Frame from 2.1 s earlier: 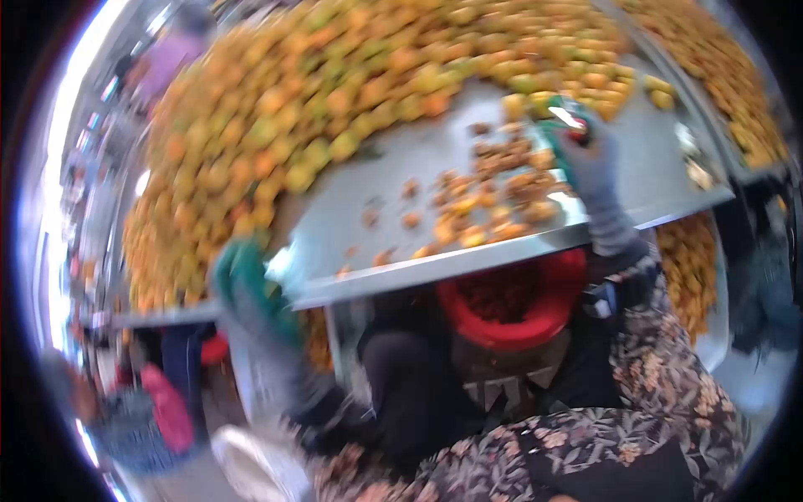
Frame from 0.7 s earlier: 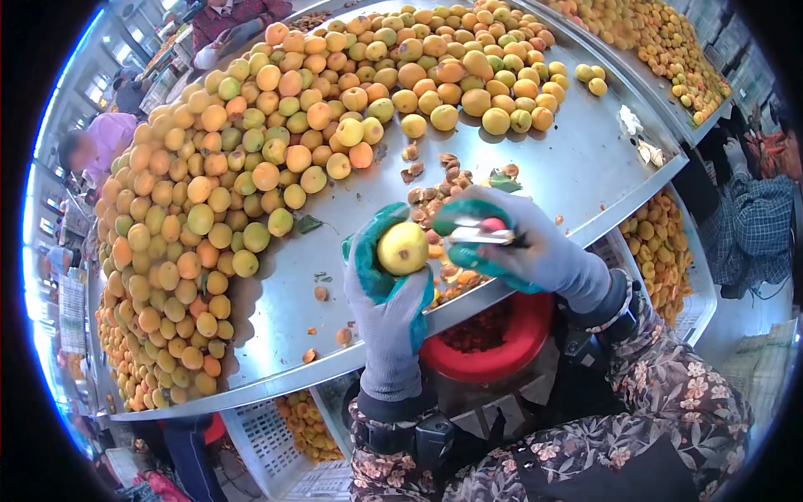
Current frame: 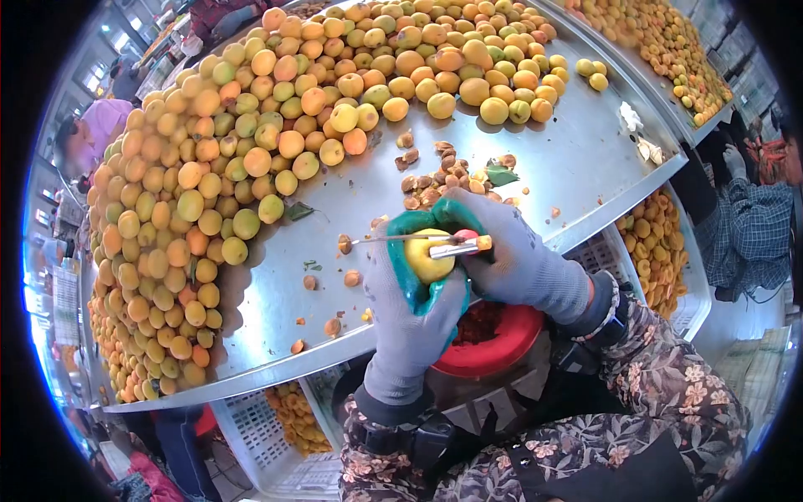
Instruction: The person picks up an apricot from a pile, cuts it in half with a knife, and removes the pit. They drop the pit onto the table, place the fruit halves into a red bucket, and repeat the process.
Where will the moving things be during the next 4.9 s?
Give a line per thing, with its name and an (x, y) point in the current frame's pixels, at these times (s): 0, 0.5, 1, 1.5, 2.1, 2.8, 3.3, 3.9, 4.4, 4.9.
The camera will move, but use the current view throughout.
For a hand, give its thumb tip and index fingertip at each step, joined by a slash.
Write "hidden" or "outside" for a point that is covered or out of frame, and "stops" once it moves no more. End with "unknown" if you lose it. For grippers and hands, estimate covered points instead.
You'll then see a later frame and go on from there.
red-handled curved knife: (449, 240) (422, 201) (474, 238) (463, 249) (457, 250) (449, 230) (449, 222) (488, 180) (454, 193) (478, 178)
yellow apricot: (428, 255) (394, 235) (401, 249) (404, 263) (410, 255) (408, 226) (408, 206) (446, 210) hidden hidden
left hand: (449, 272)/(421, 222) (420, 237)/(386, 222) (437, 272)/(414, 228) (423, 287)/(408, 223) (443, 274)/(422, 225) (442, 251)/(403, 194) (414, 225)/(402, 181) (437, 210)/(430, 178) (443, 203)/(443, 183) (461, 217)/(496, 215)
right hand: (449, 251)/(439, 198) (445, 202)/(445, 173) (476, 248)/(465, 212) (466, 244)/(457, 222) (454, 244)/(443, 217) (475, 227)/(470, 207) (467, 229)/(463, 202) (473, 196)/(467, 173) (453, 204)/(472, 197) (478, 190)/(494, 193)

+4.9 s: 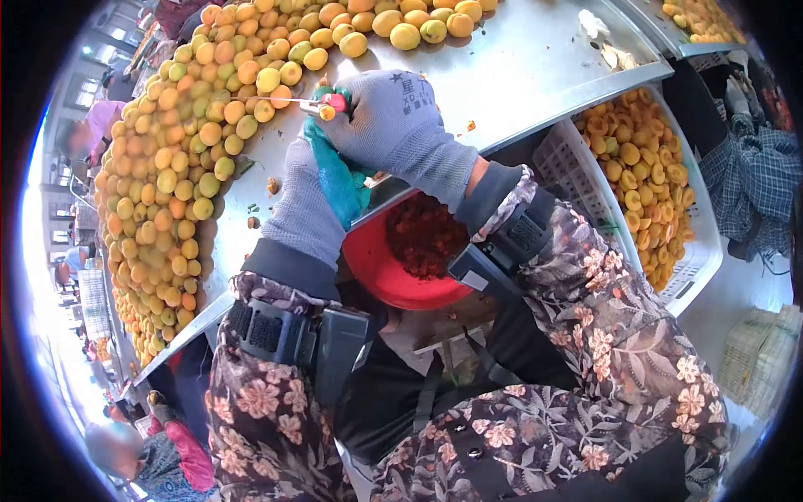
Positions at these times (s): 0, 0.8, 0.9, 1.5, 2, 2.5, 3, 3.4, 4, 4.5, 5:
red-handled curved knife: (319, 105) (393, 31) (345, 79) (247, 34) (323, 26) (290, 71) (375, 10) (379, 13) (385, 14) (386, 18) (369, 25)
yellow apricot: hidden (301, 114) (292, 133) (299, 173) (305, 175) (313, 176) (305, 154) (317, 153) (312, 147) (316, 150) (315, 156)
left hand: (331, 144)/(371, 136) (274, 116)/(327, 97) (263, 128)/(313, 101) (264, 151)/(322, 128) (297, 158)/(318, 137) (310, 163)/(301, 139) (277, 140)/(315, 115) (314, 147)/(319, 116) (314, 141)/(301, 105) (340, 155)/(314, 114) (323, 144)/(308, 123)
right hand: (314, 116)/(350, 115) (348, 45)/(350, 48) (318, 93)/(321, 76) (249, 87)/(205, 58) (286, 105)/(271, 38) (257, 87)/(243, 97) (325, 83)/(307, 10) (333, 31)/(311, 24) (351, 18)/(319, 26) (351, 17)/(318, 30) (318, 61)/(308, 43)

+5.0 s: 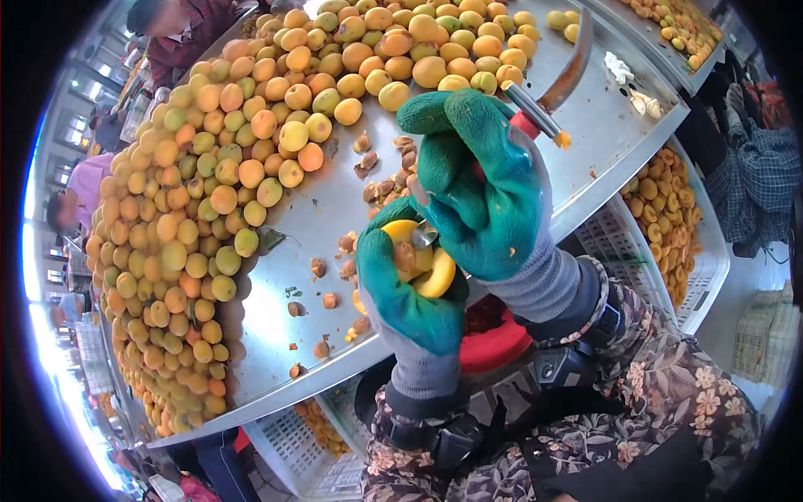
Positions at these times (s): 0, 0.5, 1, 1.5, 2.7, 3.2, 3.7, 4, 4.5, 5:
red-handled curved knife: (531, 118) (494, 100) (460, 151) (436, 137) (565, 124) (531, 125) (571, 171) (528, 169) (534, 152) (515, 184)
yellow apricot: (414, 256) (428, 245) (433, 267) (451, 265) (425, 236) (428, 261) (424, 257) (434, 268) stops
left hand: (425, 243)/(395, 212) (451, 235)/(406, 212) (427, 223)/(407, 197) (471, 246)/(436, 208) (453, 250)/(406, 201) (434, 246)/(404, 205) (453, 253)/(405, 202) (445, 251)/(415, 203) (449, 258)/(409, 202) (425, 227)/(393, 197)
right hand: (462, 154)/(425, 116) (454, 104)/(406, 118) (394, 193)/(379, 178) (390, 193)/(378, 151) (497, 105)/(430, 121) (446, 162)/(412, 142) (482, 160)/(436, 165) (435, 181)/(403, 198) (428, 196)/(400, 161) (442, 180)/(397, 171)

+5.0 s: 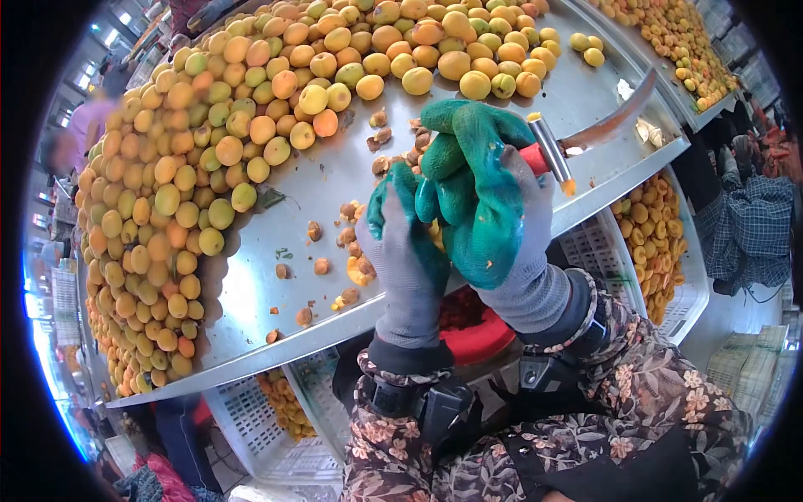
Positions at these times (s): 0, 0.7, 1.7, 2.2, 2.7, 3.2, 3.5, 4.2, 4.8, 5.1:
red-handled curved knife: (545, 153) (450, 170) (405, 175) (515, 99) (417, 17) (337, 89) (367, 12) (376, 65) (374, 172) (377, 266)
yellow apricot: (437, 235) (407, 218) (264, 364) (225, 407) hidden hidden hidden hidden hidden hidden
orange apricot with red blemish: hidden hidden hidden hidden hidden (308, 190) (277, 207) (283, 233) (281, 228) (266, 266)
yellow apricot with dark spot: hidden hidden hidden hidden hidden hidden hidden (373, 112) (346, 236) (328, 290)
left hand: (439, 198)/(413, 163) (365, 173)/(418, 159) (406, 211)/(381, 169) (217, 397)/(194, 388) (399, 204)/(383, 166) (305, 205)/(302, 163) (273, 230)/(273, 176) (245, 246)/(306, 206) (256, 237)/(291, 207) (244, 279)/(275, 240)
right hand: (483, 138)/(439, 126) (428, 211)/(423, 140) (395, 213)/(391, 152) (491, 112)/(492, 96) (427, 33)/(425, 23) (335, 101)/(316, 84) (366, 20)/(368, 8) (357, 78)/(353, 110) (363, 247)/(335, 211) (358, 360)/(344, 198)

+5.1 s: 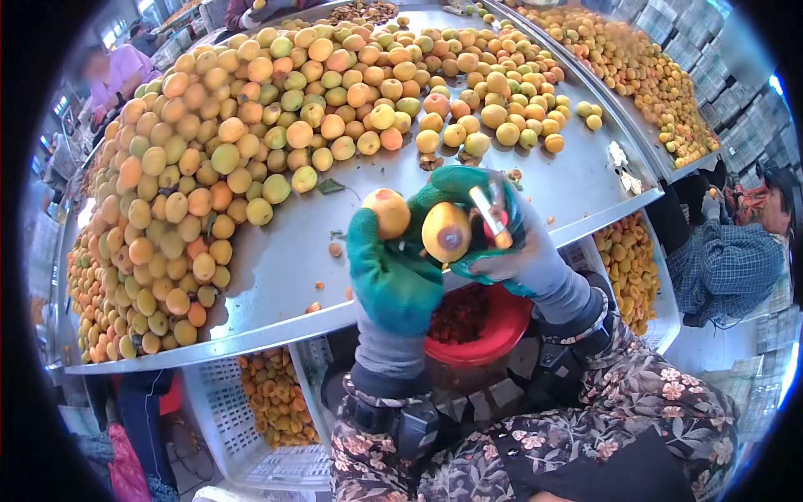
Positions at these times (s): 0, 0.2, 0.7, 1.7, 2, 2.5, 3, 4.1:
red-handled curved knife: (491, 216) (472, 279) (479, 398) (499, 459) (464, 489) (481, 471) (471, 496) (466, 192)
orange apricot with red blemish: (385, 213) (390, 271) (291, 458) outside outside outside (424, 495) (456, 186)
yellow apricot with dark spot: (447, 232) (433, 291) (320, 477) hidden hidden hidden hidden hidden
left hand: (365, 218)/(395, 196) (364, 280)/(401, 244) (273, 465)/(295, 448) outside outside outside (440, 493)/(414, 486) (477, 205)/(457, 170)
right hand: (468, 281)/(463, 175) (453, 330)/(447, 232) (452, 402)/(420, 385) (471, 487)/(446, 458) outside/(434, 486) (464, 492)/(450, 477) outside/(444, 486) (472, 193)/(477, 162)

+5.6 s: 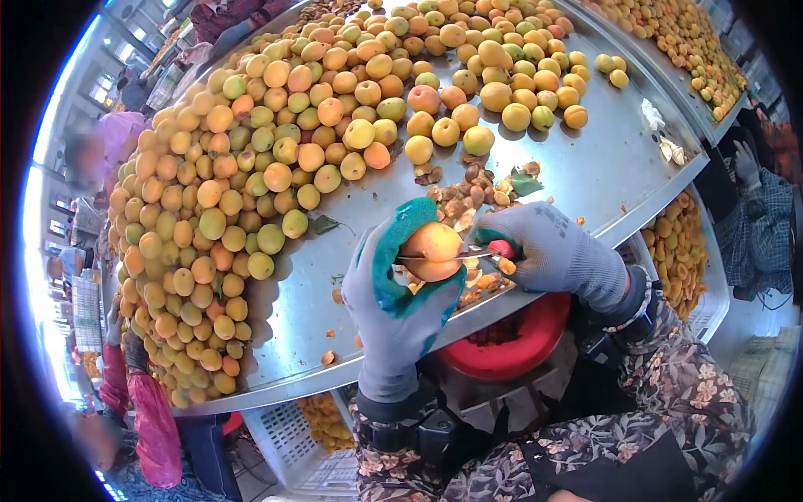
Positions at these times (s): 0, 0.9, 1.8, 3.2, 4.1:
red-handled curved knife: (483, 252) (476, 245) (544, 198) (520, 226) (642, 192)
orange apricot with red blemish: (432, 251) (426, 230) (390, 208) (440, 248) (500, 260)
left hand: (458, 277)/(408, 205) (457, 253)/(409, 190) (362, 226)/(413, 199) (409, 247)/(432, 215) (457, 223)/(505, 218)
right hand: (495, 261)/(486, 240) (494, 247)/(488, 229) (519, 209)/(499, 185) (503, 246)/(493, 191) (572, 218)/(558, 193)

